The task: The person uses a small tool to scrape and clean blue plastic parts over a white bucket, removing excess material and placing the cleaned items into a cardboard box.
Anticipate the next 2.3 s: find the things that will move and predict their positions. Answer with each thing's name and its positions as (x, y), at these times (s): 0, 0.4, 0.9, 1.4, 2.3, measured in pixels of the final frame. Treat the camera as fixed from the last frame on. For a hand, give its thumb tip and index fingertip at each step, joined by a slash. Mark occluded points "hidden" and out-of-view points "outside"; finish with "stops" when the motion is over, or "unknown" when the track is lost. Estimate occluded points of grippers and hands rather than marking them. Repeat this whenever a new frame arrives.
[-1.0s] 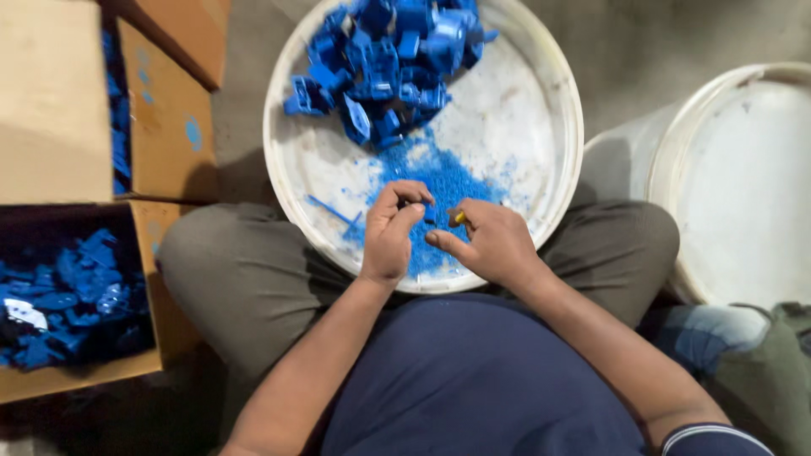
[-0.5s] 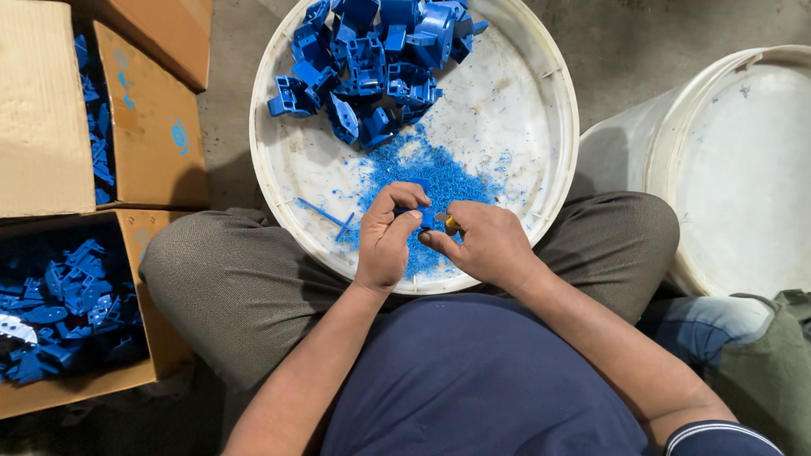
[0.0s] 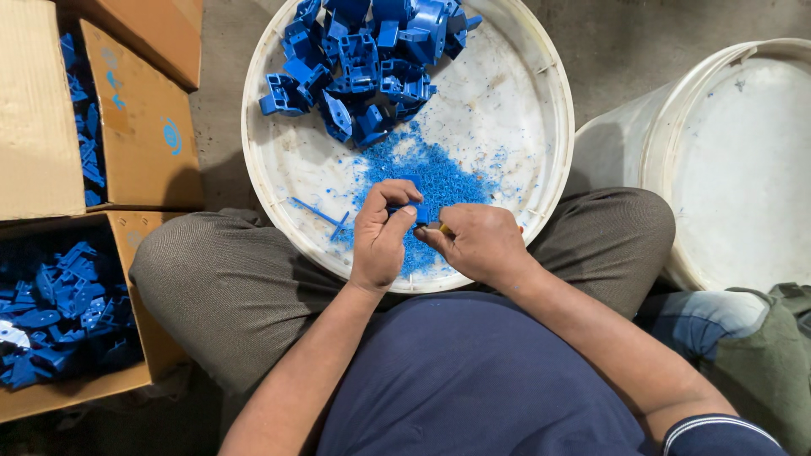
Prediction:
small blue plastic part: (419, 213) (410, 225) stops
left hand: (409, 213)/(409, 205) (401, 194)/(412, 206) (410, 194)/(414, 216) (409, 192)/(413, 215) (407, 188)/(412, 211)
right hand: (417, 239)/(452, 239) (416, 261)/(442, 218) (412, 271)/(440, 223) (411, 270)/(439, 221) (411, 266)/(438, 232)

